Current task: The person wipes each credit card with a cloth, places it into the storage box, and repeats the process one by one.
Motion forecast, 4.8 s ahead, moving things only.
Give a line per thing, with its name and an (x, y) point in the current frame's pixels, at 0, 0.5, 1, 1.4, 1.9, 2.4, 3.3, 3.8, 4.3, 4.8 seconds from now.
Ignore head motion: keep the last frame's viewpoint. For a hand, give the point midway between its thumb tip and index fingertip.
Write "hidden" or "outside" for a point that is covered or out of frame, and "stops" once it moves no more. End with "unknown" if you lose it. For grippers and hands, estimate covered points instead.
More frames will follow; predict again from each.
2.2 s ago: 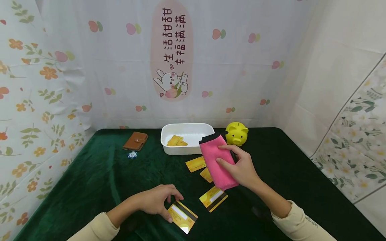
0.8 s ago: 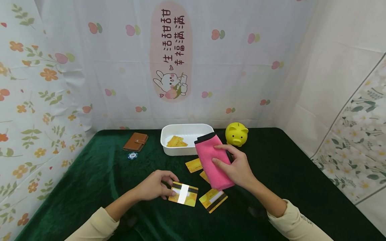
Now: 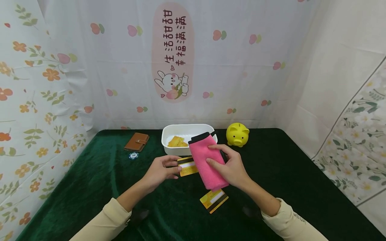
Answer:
pink cloth with black trim: (209, 161) (202, 162) (199, 161) (201, 160) (208, 158) (213, 157) (220, 155) (218, 156) stops
gold credit card: (189, 165) (188, 160) (189, 159) (190, 158) (191, 157) (192, 155) (191, 150) (193, 150) (187, 146) (186, 146)
left hand: (183, 164) (186, 156) (188, 156) (188, 156) (186, 156) (184, 155) (179, 150) stops
right hand: (210, 155) (204, 155) (201, 156) (203, 155) (209, 152) (215, 150) (222, 148) stops

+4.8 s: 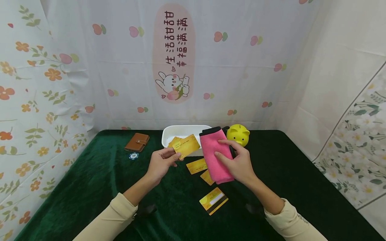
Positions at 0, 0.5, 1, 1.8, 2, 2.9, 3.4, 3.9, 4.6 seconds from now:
pink cloth with black trim: (217, 156) (205, 157) (201, 157) (208, 153) (210, 152) (216, 155) (217, 156) (218, 158) (219, 159)
left hand: (182, 152) (188, 154) (190, 154) (185, 152) (184, 151) (176, 143) (178, 147) (190, 156) (195, 167)
right hand: (220, 149) (207, 151) (204, 153) (211, 147) (212, 146) (218, 148) (220, 149) (220, 151) (221, 152)

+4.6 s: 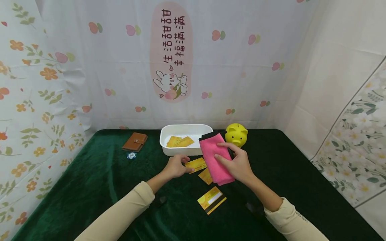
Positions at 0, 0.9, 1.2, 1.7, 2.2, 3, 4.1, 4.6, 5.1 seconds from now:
pink cloth with black trim: (217, 159) (217, 158) (217, 159) (216, 160) (210, 160) (204, 158) (212, 155) (216, 154) (218, 153)
gold credit card: (195, 165) (196, 164) (197, 164) (197, 161) (193, 157) hidden (191, 153) (191, 150) (191, 147)
left hand: (194, 166) (192, 168) (192, 166) (191, 160) (190, 154) (192, 151) (187, 150) (183, 149) (181, 149)
right hand: (219, 151) (219, 151) (220, 151) (218, 152) (213, 154) (206, 153) (215, 149) (219, 146) (221, 147)

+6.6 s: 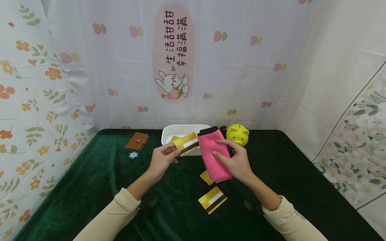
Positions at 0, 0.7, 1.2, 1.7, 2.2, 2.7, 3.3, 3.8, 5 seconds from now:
pink cloth with black trim: (215, 155) (203, 155) (199, 155) (200, 155) (205, 154) (209, 152) (215, 151) (215, 153) (220, 158)
left hand: (182, 147) (186, 150) (187, 150) (187, 150) (185, 149) (182, 148) (177, 143) (177, 140) (198, 171)
right hand: (218, 148) (205, 149) (201, 150) (202, 150) (208, 148) (212, 145) (218, 143) (218, 145) (223, 150)

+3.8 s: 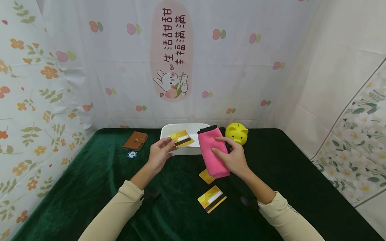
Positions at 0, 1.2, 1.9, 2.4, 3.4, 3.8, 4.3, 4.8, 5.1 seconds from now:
pink cloth with black trim: (213, 152) (219, 157) (224, 161) (225, 161) (221, 161) (215, 160) (207, 158) (209, 157) (214, 155)
gold credit card: (212, 199) (212, 199) (213, 199) (212, 199) (204, 169) (196, 158) (194, 156) (191, 153) (194, 152)
left hand: (175, 140) (197, 170) (208, 199) (207, 203) (199, 165) (194, 155) (194, 151) (191, 151) (190, 150)
right hand: (217, 145) (222, 150) (227, 154) (228, 154) (225, 153) (218, 152) (211, 152) (213, 150) (217, 148)

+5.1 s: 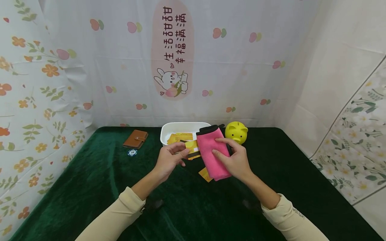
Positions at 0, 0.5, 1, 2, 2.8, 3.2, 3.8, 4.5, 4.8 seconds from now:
pink cloth with black trim: (213, 153) (220, 151) (221, 151) (216, 149) (205, 151) (211, 148) (216, 149) (220, 152) (225, 154)
gold credit card: (194, 150) (194, 146) (194, 143) (189, 139) (186, 146) (189, 143) (183, 136) stops
left hand: (190, 148) (182, 143) (183, 144) (184, 146) (188, 146) (185, 144) (179, 138) (192, 152) (203, 164)
right hand: (217, 146) (223, 144) (224, 145) (219, 143) (208, 145) (214, 142) (219, 142) (222, 145) (227, 147)

